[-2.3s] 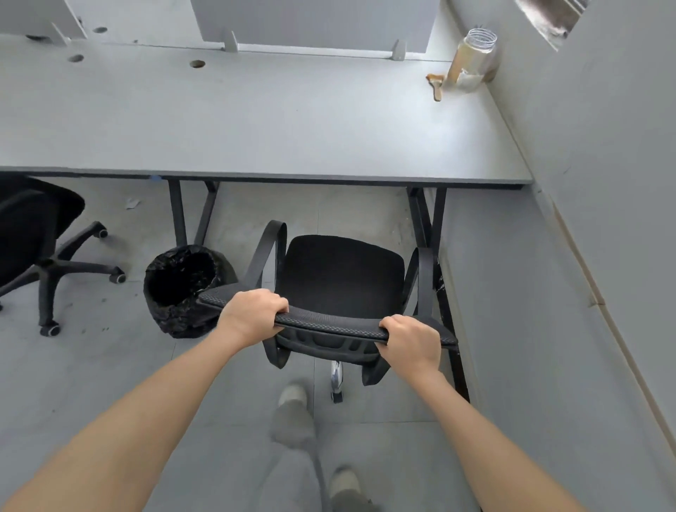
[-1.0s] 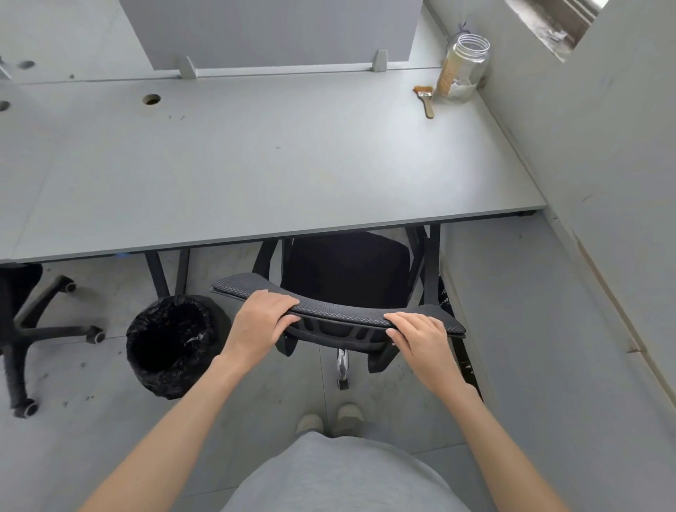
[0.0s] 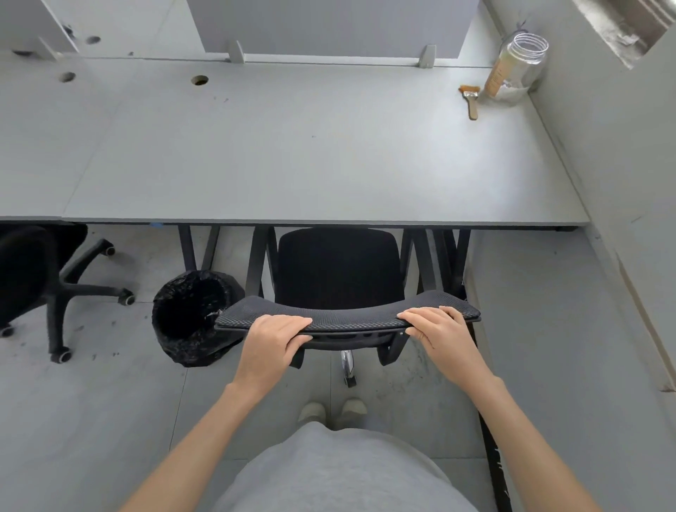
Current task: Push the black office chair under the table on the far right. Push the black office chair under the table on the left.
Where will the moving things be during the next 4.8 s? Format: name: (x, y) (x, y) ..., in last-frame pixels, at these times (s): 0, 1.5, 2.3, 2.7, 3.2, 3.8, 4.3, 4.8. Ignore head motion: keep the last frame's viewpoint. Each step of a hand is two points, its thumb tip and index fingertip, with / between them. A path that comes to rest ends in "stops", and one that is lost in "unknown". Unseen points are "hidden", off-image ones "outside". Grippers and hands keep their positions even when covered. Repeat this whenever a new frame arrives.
black office chair with chrome base: (343, 299) (358, 298) stops
black mesh office chair: (37, 274) (37, 274) (37, 274) (37, 274) (37, 274) outside outside outside
left hand: (307, 335)/(305, 326) outside outside outside outside outside outside outside
right hand: (411, 327)/(403, 316) (200, 413)/(172, 418) outside outside outside outside outside outside

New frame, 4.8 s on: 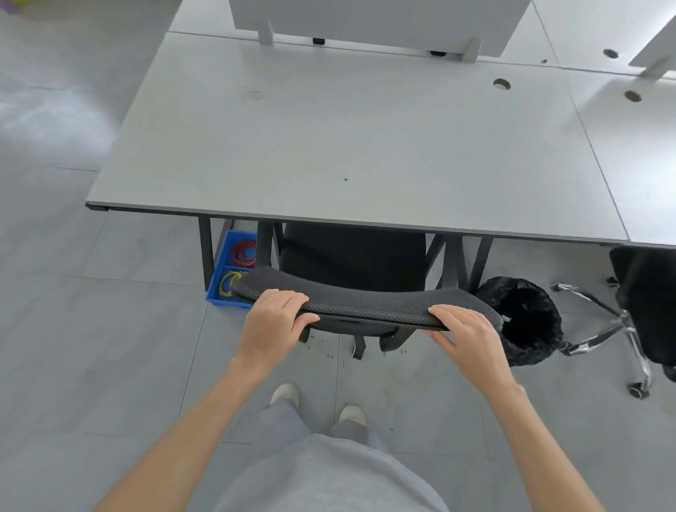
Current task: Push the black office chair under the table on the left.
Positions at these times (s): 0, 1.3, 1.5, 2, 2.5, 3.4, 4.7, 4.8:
black mesh office chair: (359, 287) (351, 296) (361, 268) (361, 268) (361, 268) hidden hidden hidden
left hand: (313, 318)/(301, 304) (298, 355)/(296, 338) (229, 399)/(237, 379) outside outside outside outside outside
right hand: (430, 327)/(435, 315) (421, 362)/(414, 342) (319, 385)/(301, 360) (168, 420)/(139, 421) outside outside outside outside

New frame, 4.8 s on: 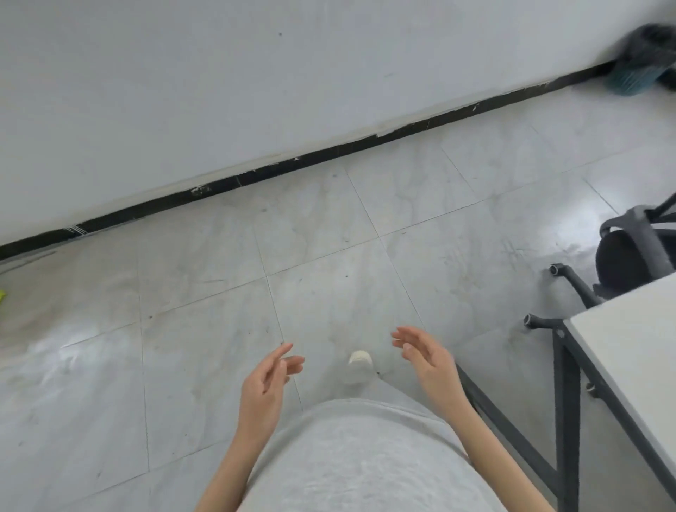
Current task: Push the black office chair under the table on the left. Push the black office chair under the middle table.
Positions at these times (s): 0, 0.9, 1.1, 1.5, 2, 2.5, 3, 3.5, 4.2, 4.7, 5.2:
black office chair: (634, 253) (634, 253) (634, 253) (634, 253) (634, 253) (634, 253) outside (649, 264) (651, 265) (660, 265) (660, 264)
left hand: (282, 360)/(296, 345) (428, 50)/(439, 48) (469, 43)/(483, 39) (531, 22)/(545, 21) outside/(673, 4) outside outside outside outside outside outside
right hand: (404, 347)/(396, 331) (469, 132)/(473, 114) (508, 108)/(513, 93) (609, 32)/(617, 19) (630, 44)/(646, 34) outside outside outside outside outside outside

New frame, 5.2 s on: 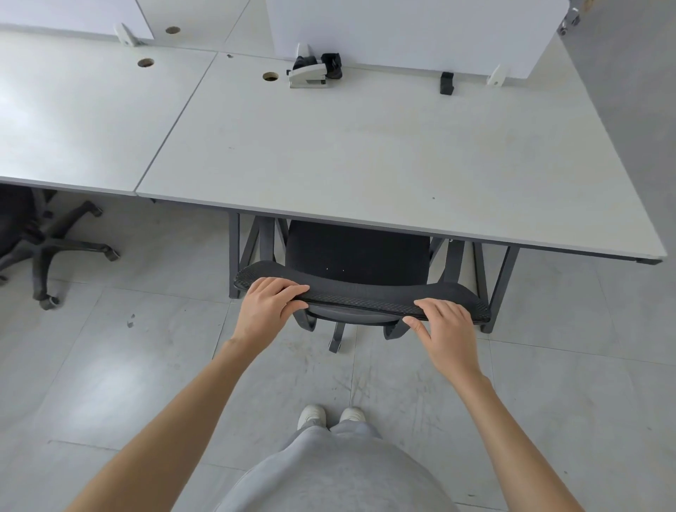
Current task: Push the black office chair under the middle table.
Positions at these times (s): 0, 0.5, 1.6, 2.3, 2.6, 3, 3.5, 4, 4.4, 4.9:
black office chair: (359, 283) (361, 281) (313, 267) stops
black office chair with grey mesh back: (26, 232) (26, 232) (26, 232) (26, 232) (26, 232) (26, 232) outside outside outside outside
left hand: (303, 303)/(301, 295) (298, 297)/(302, 280) outside outside outside outside outside outside outside outside
right hand: (408, 308)/(417, 311) (395, 310)/(395, 293) (16, 358)/outside outside outside outside outside outside outside outside

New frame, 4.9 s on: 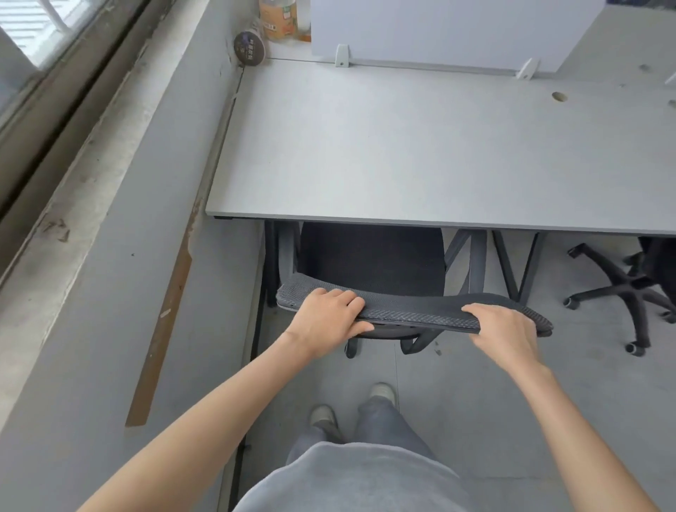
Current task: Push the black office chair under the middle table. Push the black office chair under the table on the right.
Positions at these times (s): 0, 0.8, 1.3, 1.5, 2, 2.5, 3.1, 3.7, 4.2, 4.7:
black office chair with grey mesh back: (391, 296) (417, 289) (431, 307) (436, 305) (469, 292) (479, 298) (483, 274) (466, 262) (459, 271) (444, 249)
left hand: (372, 324)/(350, 315) (402, 322)/(408, 320) (376, 304)/(390, 298) (382, 313)/(392, 307) (465, 315)/(461, 312) (478, 328)/(477, 329) (464, 285)/(466, 283) (439, 258)/(439, 256) (431, 271)/(430, 266) (407, 238)/(404, 234)
right hand: (476, 328)/(463, 303) (538, 327)/(522, 309) (504, 397)/(505, 373) (519, 394)/(522, 373) (588, 324)/(572, 306) (605, 339)/(601, 324) (595, 290)/(587, 281) (558, 268)/(554, 261) (552, 277)/(554, 271) (521, 250)/(517, 247)

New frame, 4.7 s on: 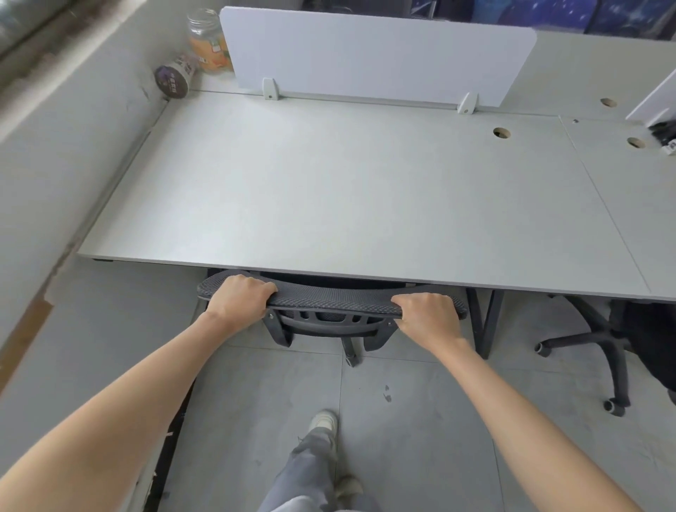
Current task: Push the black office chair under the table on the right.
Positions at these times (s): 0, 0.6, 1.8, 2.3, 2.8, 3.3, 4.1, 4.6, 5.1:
black office chair: (639, 336) (639, 336) (639, 336) (639, 336) (639, 336) (639, 336) outside outside outside
black office chair with grey mesh back: (333, 304) (331, 308) (501, 331) stops
left hand: (264, 297)/(269, 291) (281, 312)/(285, 304) (538, 464)/(563, 476) outside outside outside outside outside outside
right hand: (401, 315)/(400, 311) (387, 315)/(384, 305) outside outside outside outside outside outside outside

